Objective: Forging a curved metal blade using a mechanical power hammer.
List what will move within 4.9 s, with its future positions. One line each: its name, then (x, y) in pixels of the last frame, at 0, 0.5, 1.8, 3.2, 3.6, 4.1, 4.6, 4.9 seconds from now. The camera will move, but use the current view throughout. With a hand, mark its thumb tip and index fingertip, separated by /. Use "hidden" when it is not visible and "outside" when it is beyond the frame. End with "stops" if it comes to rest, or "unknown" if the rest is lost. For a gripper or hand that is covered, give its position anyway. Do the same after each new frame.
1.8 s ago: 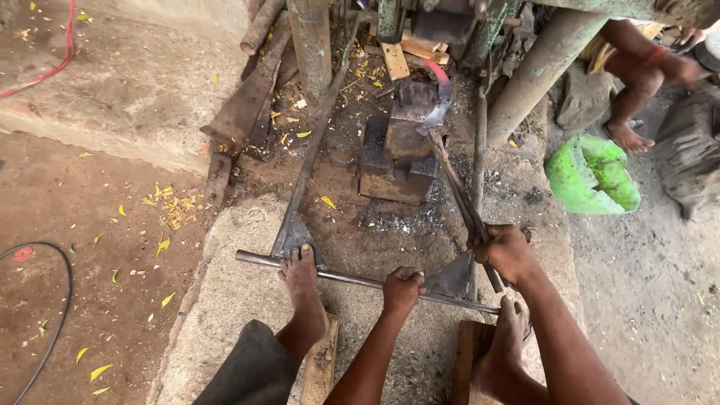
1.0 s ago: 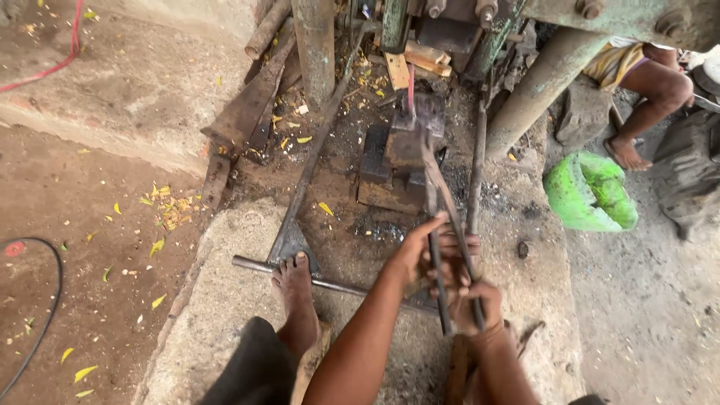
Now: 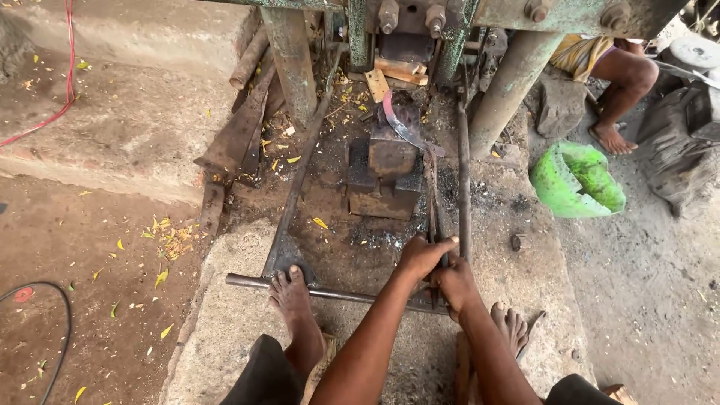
left hand: (454, 242)/(440, 254) (450, 245)/(441, 258) (454, 244)/(437, 247) (457, 237)/(452, 243) (452, 238)/(445, 243) (453, 238)/(447, 243) (458, 247)/(456, 252) (463, 249)/(459, 252)
right hand: (433, 279)/(429, 259) (431, 272)/(429, 264) (418, 268)/(412, 269) (423, 256)/(418, 250) (423, 258)/(422, 255) (423, 258)/(422, 255) (430, 269)/(429, 264) (439, 270)/(434, 269)

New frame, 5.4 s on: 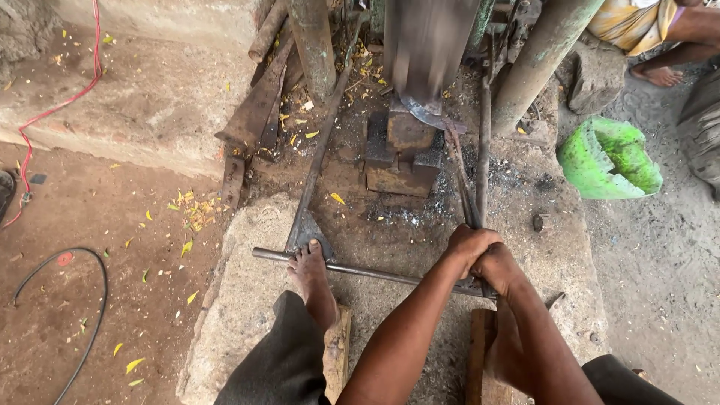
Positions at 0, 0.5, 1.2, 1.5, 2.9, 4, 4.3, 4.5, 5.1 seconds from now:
long metal tongs: (468, 202) (474, 209) (452, 198) (443, 195) (458, 201) (466, 203) (447, 197) (442, 197) (455, 206)
left hand: (497, 242)/(489, 247) (506, 246)/(500, 252) (477, 239)/(473, 243) (469, 236)/(467, 240) (479, 242)/(478, 248) (489, 246)/(481, 251) (463, 240)/(460, 248) (458, 234)/(456, 242) (481, 248)/(477, 251)
right hand: (470, 265)/(467, 261) (482, 274)/(478, 272) (451, 266)/(448, 262) (441, 260)/(439, 260) (447, 261)/(444, 260) (461, 265)/(456, 268) (431, 258)/(428, 260) (424, 252)/(421, 253) (451, 264)/(447, 267)

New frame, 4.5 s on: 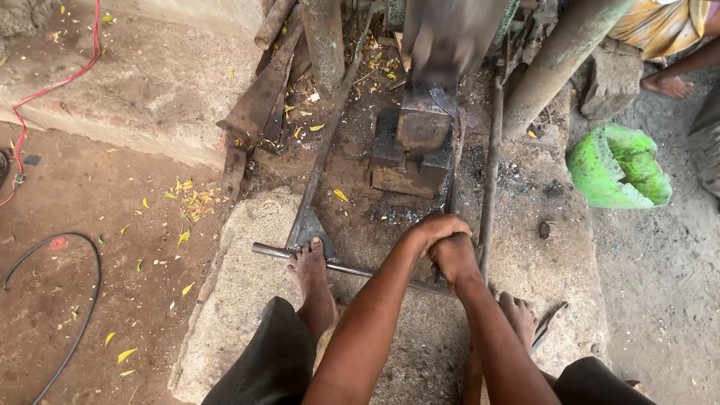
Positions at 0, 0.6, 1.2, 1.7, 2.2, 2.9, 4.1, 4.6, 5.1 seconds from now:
long metal tongs: (452, 194) (465, 204) (485, 214) (493, 223) (479, 209) (468, 204) (490, 215) (513, 232) (494, 220)
curved metal blade: (440, 99) (423, 104) (425, 110) (425, 117) (422, 109) (427, 110) (447, 103) (443, 118) (438, 117)
left hand: (466, 233)/(464, 240) (489, 247)/(485, 250) (517, 254)/(509, 259) (525, 261)/(515, 267) (509, 251)/(503, 259) (496, 243)/(489, 247) (513, 258)/(504, 262) (550, 273)/(542, 279) (531, 260)/(518, 269)
right hand: (431, 249)/(429, 249) (458, 262)/(454, 265) (493, 283)/(491, 282) (504, 294)/(499, 291) (486, 278)/(482, 279) (467, 267)/(463, 266) (484, 277)/(479, 278) (528, 302)/(520, 300) (508, 290)/(501, 286)

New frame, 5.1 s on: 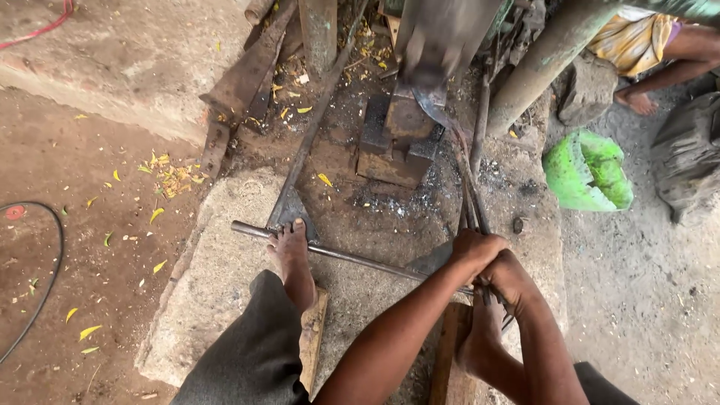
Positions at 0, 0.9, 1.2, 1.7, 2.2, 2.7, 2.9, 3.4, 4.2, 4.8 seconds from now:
long metal tongs: (472, 209) (459, 199) (453, 193) (449, 191) (458, 196) (468, 207) (470, 206) (482, 214) (484, 222) (474, 209)
curved metal blade: (428, 107) (417, 93) (415, 90) (415, 88) (424, 104) (417, 100) (415, 99) (418, 106) (434, 106) (446, 108)
left hand: (503, 248)/(490, 256) (485, 237)/(478, 243) (477, 234)/(469, 239) (469, 233)/(463, 235) (481, 236)/(475, 241) (496, 243)/(487, 251) (500, 241)/(490, 248) (516, 244)/(496, 250) (514, 263)/(504, 271) (495, 256)/(489, 262)
right hand: (480, 275)/(474, 271) (456, 261)/(454, 259) (449, 256)/(447, 254) (441, 254)/(437, 252) (457, 260)/(454, 261) (473, 272)/(470, 269) (478, 272)/(475, 271) (498, 283)/(490, 275) (488, 294)/(485, 293) (463, 277)/(460, 274)

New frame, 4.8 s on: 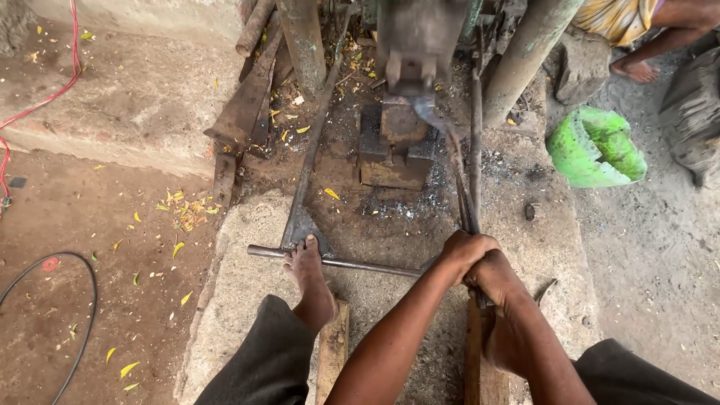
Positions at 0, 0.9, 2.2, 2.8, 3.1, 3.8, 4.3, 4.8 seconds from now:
long metal tongs: (466, 205) (444, 191) (472, 203) (481, 215) (468, 205) (457, 194) (457, 197) (464, 198)
curved metal blade: (423, 110) (416, 88) (434, 109) (418, 111) (412, 103) (409, 101) (403, 99) (406, 108)
left hand: (493, 249)/(489, 255) (462, 234)/(461, 239) (499, 240)/(490, 245) (512, 257)/(505, 262) (498, 243)/(492, 247) (484, 229)/(478, 235) (489, 230)/(482, 237) (499, 229)/(492, 237)
right hand: (465, 274)/(462, 271) (433, 253)/(431, 250) (468, 260)/(466, 261) (496, 283)/(488, 281) (474, 265)/(470, 266) (457, 255)/(453, 254) (465, 255)/(460, 257) (481, 262)/(475, 259)

